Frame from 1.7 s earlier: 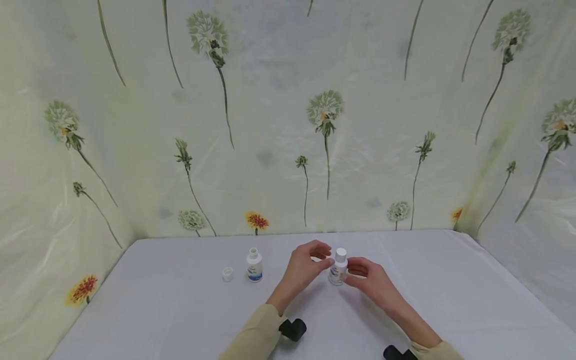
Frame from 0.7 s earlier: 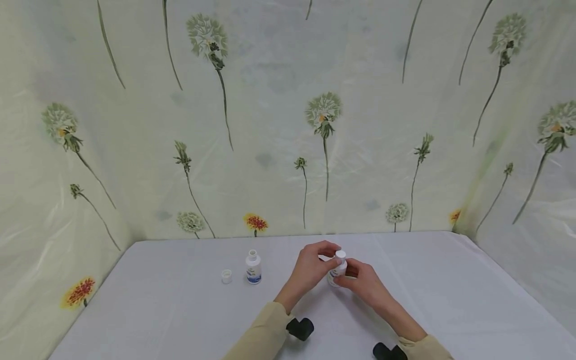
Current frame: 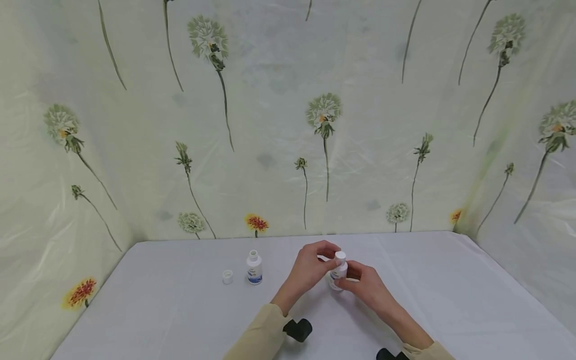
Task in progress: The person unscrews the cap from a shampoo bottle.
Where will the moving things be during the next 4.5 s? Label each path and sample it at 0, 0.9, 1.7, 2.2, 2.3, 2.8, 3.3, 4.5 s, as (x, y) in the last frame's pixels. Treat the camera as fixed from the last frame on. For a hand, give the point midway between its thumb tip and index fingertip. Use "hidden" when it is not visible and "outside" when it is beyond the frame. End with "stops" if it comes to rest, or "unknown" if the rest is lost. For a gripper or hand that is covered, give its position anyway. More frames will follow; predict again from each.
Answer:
small white shampoo bottle: (337, 275) (330, 279) (323, 280) (317, 281) (316, 282) (311, 284) (306, 288) (304, 305)
white screw cap: (340, 257) (332, 259) (324, 261) (319, 262) (316, 263) (311, 264) (306, 268) (302, 285)
left hand: (350, 253) (342, 255) (334, 256) (329, 258) (327, 259) (322, 260) (317, 264) (314, 280)
right hand: (344, 268) (337, 271) (328, 271) (323, 273) (322, 275) (317, 276) (312, 281) (309, 299)

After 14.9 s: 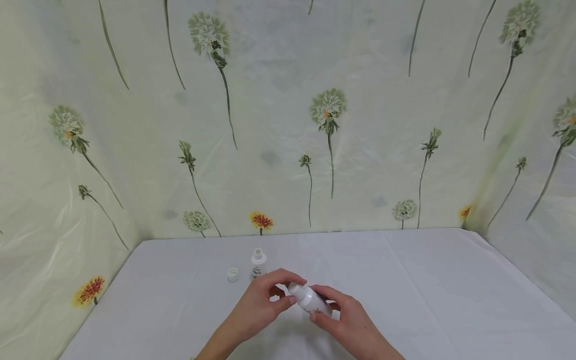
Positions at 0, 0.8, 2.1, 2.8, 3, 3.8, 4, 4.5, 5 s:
small white shampoo bottle: (312, 302) (313, 303) (313, 302) (314, 303) (314, 302) (317, 300) (316, 299) (321, 293) (326, 289)
right hand: (317, 295) (316, 296) (318, 296) (317, 296) (317, 296) (320, 296) (322, 295) (326, 288) (331, 283)

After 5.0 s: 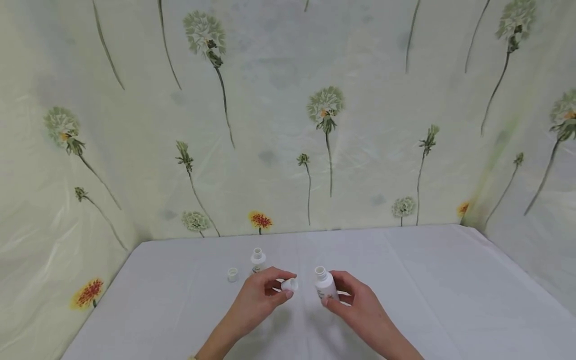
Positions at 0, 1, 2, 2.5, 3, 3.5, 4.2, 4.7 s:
small white shampoo bottle: (326, 287) (337, 281) (354, 277) (361, 273) (365, 272) (370, 269) (370, 264) (371, 263)
white screw cap: (290, 286) (297, 287) (312, 280) (320, 278) (327, 276) (332, 275) (338, 270) (342, 268)
left hand: (306, 281) (312, 283) (325, 278) (333, 277) (340, 275) (344, 274) (349, 269) (352, 268)
right hand: (331, 281) (342, 276) (360, 271) (367, 268) (372, 265) (377, 264) (378, 260) (379, 258)

